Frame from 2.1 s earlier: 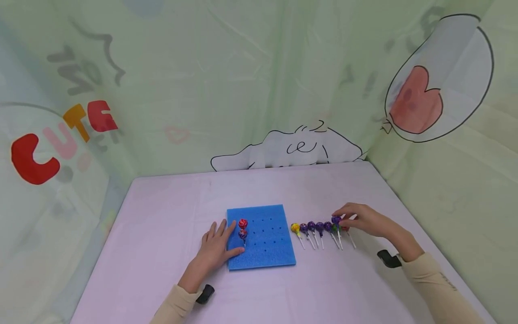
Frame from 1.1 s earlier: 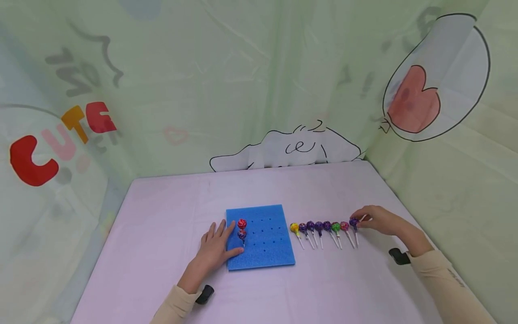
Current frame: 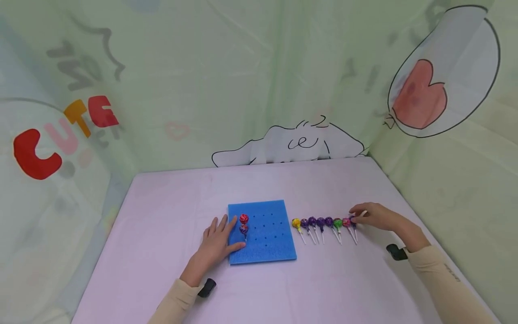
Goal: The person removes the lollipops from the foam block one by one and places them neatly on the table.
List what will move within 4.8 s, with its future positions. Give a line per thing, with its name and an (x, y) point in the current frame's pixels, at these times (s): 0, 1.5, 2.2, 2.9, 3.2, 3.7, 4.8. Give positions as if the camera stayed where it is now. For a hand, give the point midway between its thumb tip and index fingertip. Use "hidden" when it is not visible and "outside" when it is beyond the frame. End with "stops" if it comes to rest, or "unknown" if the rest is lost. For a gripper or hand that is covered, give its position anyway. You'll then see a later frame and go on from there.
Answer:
right hand: (363, 217) (313, 211) (288, 212) (264, 218) (257, 219) (256, 219) (264, 214)

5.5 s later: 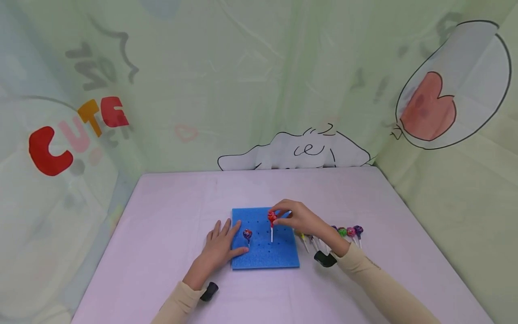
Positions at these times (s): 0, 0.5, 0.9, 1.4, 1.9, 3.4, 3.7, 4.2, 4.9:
red lollipop: (272, 220) (279, 223) (287, 223) (298, 222) (309, 225) (350, 228) (358, 226) (372, 231) (368, 234)
right hand: (283, 217) (290, 221) (299, 222) (309, 220) (321, 223) (361, 226) (369, 224) (382, 231) (379, 233)

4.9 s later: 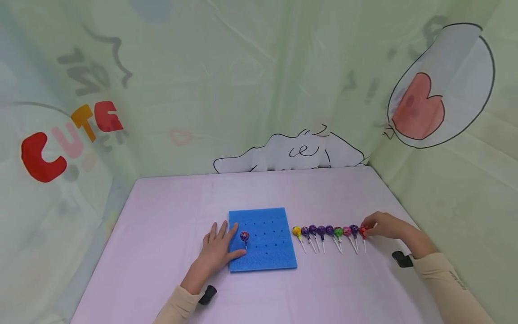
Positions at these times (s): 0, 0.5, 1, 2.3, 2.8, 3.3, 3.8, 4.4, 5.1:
right hand: (374, 231) (373, 231) (375, 227) (341, 226) (324, 225) (304, 226) (286, 229) (259, 236) (257, 236)

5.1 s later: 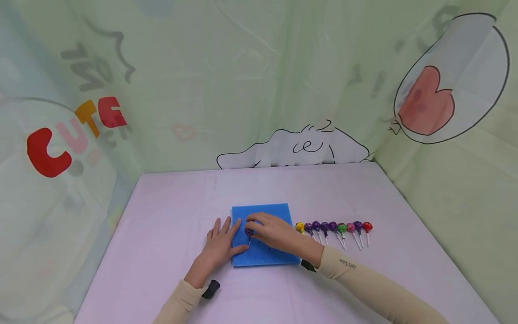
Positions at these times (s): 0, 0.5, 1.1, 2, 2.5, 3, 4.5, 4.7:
purple lollipop: (249, 234) (250, 229) (256, 228) (275, 228) (288, 226) (300, 226) (335, 224) (340, 223)
right hand: (260, 232) (262, 226) (267, 225) (287, 226) (299, 224) (311, 224) (347, 220) (352, 220)

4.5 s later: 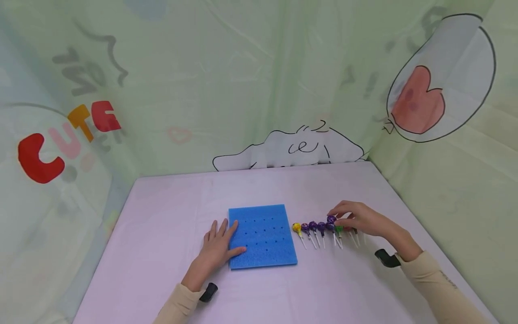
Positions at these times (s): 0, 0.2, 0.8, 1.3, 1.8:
purple lollipop: (332, 223) (336, 222) (357, 223) (374, 224) (373, 226)
right hand: (343, 219) (348, 219) (368, 219) (385, 222) (383, 226)

